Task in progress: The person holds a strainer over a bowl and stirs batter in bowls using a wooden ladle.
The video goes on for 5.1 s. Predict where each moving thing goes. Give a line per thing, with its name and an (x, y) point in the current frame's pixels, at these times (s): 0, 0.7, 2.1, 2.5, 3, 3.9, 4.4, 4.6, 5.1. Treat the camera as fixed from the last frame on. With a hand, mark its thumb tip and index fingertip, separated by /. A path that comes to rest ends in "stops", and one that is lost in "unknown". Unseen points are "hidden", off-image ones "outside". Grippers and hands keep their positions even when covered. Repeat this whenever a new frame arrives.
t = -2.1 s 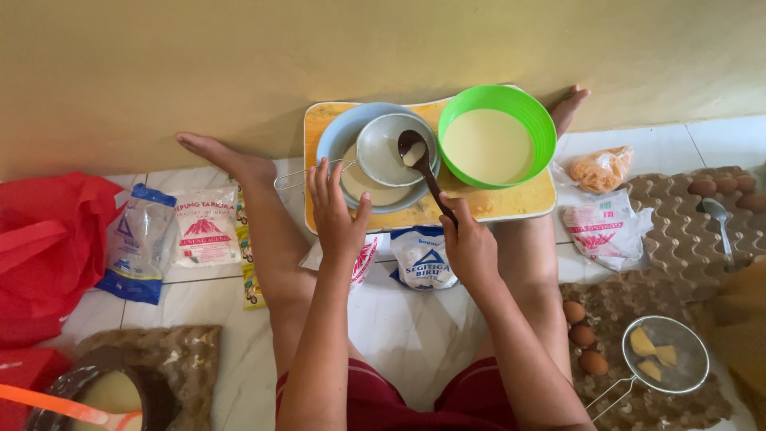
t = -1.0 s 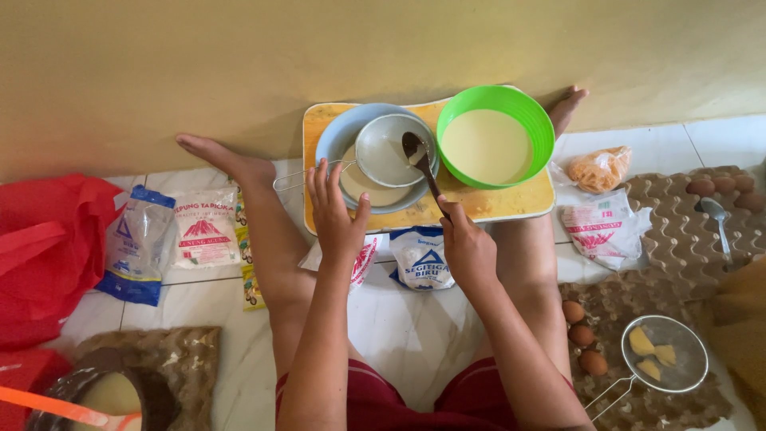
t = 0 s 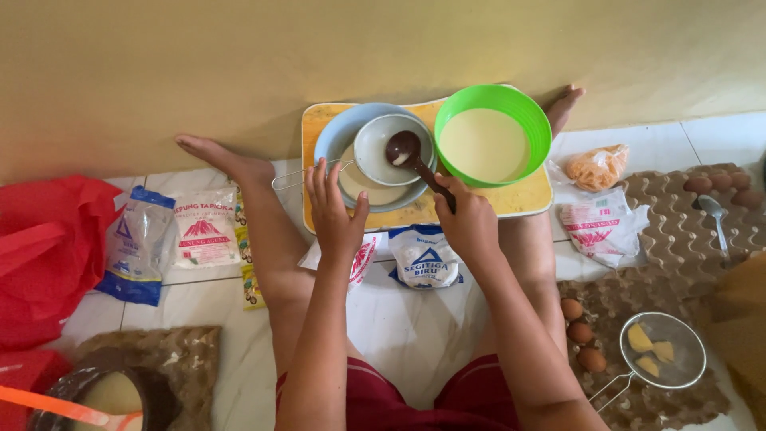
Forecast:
dark brown wooden ladle: (420, 169) (413, 173) (482, 163) (477, 162) (444, 172) (425, 171) (412, 175) (420, 167) (417, 168)
right hand: (438, 200)/(436, 186) (440, 203)/(436, 187) (498, 188)/(498, 173) (499, 193)/(499, 175) (468, 201)/(466, 185) (442, 212)/(441, 196) (435, 205)/(433, 191) (435, 198)/(434, 183) (439, 205)/(435, 190)

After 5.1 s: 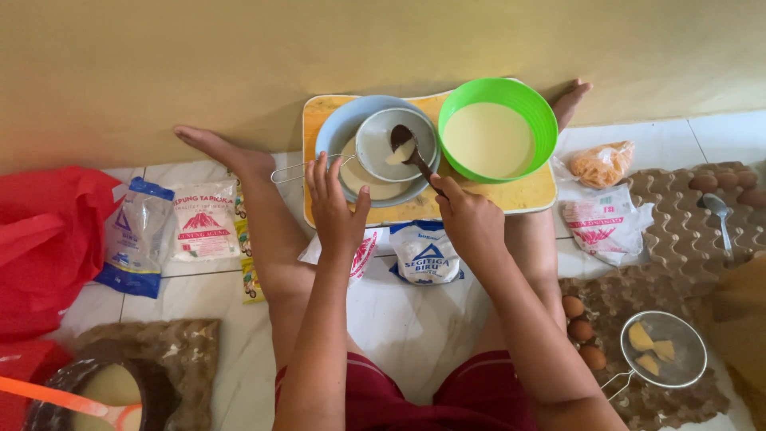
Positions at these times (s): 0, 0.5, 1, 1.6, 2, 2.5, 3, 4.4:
dark brown wooden ladle: (419, 162) (417, 161) (445, 158) (512, 163) (504, 163) (494, 158) (494, 160) (505, 149)
right hand: (441, 200)/(436, 184) (437, 195)/(433, 182) (467, 197)/(468, 177) (523, 196)/(529, 176) (517, 194)/(520, 177) (507, 185)/(506, 168) (508, 192)/(508, 174) (503, 207)/(504, 189)

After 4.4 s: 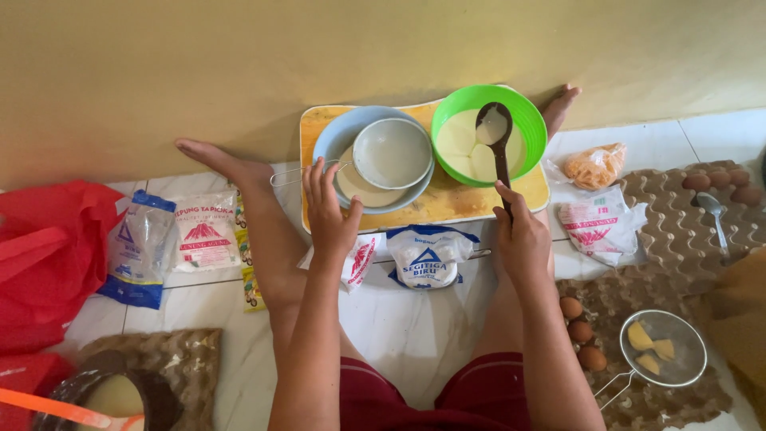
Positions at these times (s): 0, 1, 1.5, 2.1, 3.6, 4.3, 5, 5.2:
dark brown wooden ladle: (499, 152) (422, 180) (422, 175) (425, 180) (436, 183) (410, 165) (405, 166) (427, 171)
white mesh strainer with wire handle: (390, 153) (389, 154) (390, 154) (390, 154) (365, 166) (370, 151) (364, 150) (351, 148)
left hand: (357, 197)/(339, 164) (358, 196)/(341, 166) (357, 195)/(340, 164) (359, 194)/(341, 164) (342, 206)/(296, 201) (352, 218)/(347, 224) (346, 223)/(341, 228) (322, 217)/(316, 217)
right hand: (498, 209)/(500, 191) (439, 211)/(438, 191) (438, 209)/(436, 190) (442, 216)/(440, 195) (458, 229)/(458, 198) (428, 192)/(426, 170) (431, 200)/(425, 180) (449, 209)/(448, 184)

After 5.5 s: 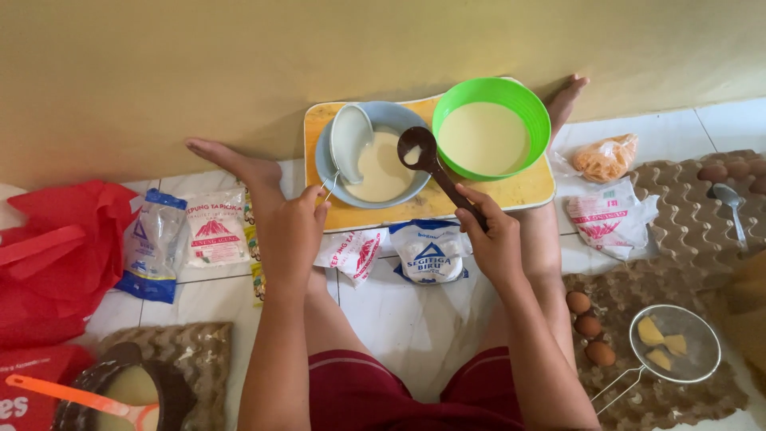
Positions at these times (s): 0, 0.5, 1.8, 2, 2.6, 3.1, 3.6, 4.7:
dark brown wooden ladle: (438, 175) (444, 171) (431, 179) (432, 180) (435, 177) (408, 178) (438, 178) (412, 168)
white mesh strainer with wire handle: (349, 146) (383, 159) (357, 152) (353, 149) (376, 152) (377, 155) (348, 132) (388, 164)
left hand: (316, 200)/(244, 168) (353, 215)/(353, 211) (321, 211)/(324, 220) (310, 204)/(246, 167) (334, 201)/(340, 227) (334, 207)/(345, 231) (313, 188)/(315, 204) (351, 216)/(350, 237)
right hand: (459, 215)/(460, 188) (465, 209)/(464, 184) (456, 213)/(452, 192) (455, 216)/(454, 193) (457, 214)/(457, 191) (433, 208)/(428, 187) (461, 215)/(459, 193) (434, 199)/(429, 182)

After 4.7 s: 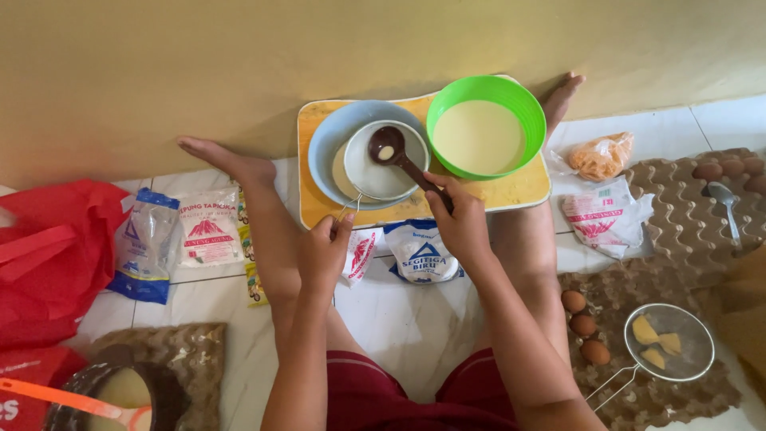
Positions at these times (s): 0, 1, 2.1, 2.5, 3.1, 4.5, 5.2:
dark brown wooden ladle: (408, 166) (429, 165) (445, 170) (443, 174) (398, 182) (476, 157) (471, 155)
white mesh strainer with wire handle: (384, 163) (352, 149) (361, 153) (382, 154) (377, 158) (385, 143) (383, 142)
left hand: (347, 215)/(346, 237) (318, 199)/(239, 175) (321, 202)/(310, 208) (350, 211)/(343, 232) (349, 215)/(347, 237) (353, 190)/(334, 212) (352, 189)/(306, 164)
right hand: (430, 198)/(425, 180) (450, 206)/(449, 180) (471, 212)/(470, 188) (468, 212)/(466, 189) (431, 200)/(425, 185) (493, 185)/(493, 170) (489, 181)/(489, 166)

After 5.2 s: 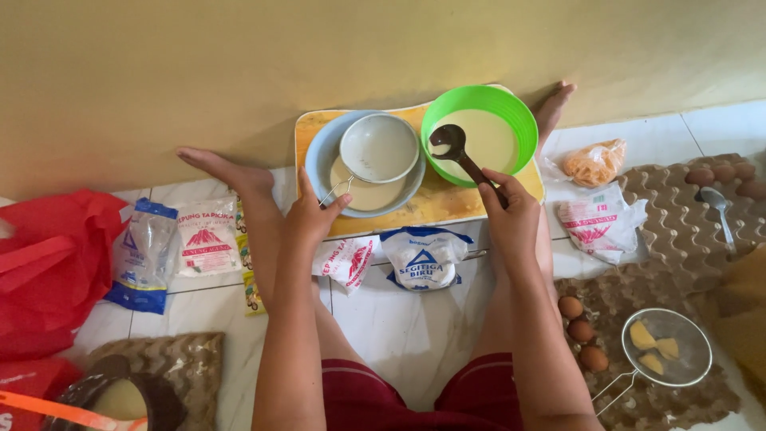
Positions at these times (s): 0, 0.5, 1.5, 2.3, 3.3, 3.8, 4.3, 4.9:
dark brown wooden ladle: (466, 163) (466, 164) (466, 162) (421, 162) (405, 172) (411, 158) (414, 158) (404, 168)
left hand: (348, 196)/(302, 172) (346, 192)/(307, 172) (344, 190)/(314, 168) stops
right hand: (484, 188)/(483, 173) (484, 192)/(484, 175) (484, 187)/(482, 173) (436, 196)/(435, 171) (429, 198)/(425, 182) (434, 196)/(426, 179) (440, 198)/(432, 184) (433, 200)/(425, 189)

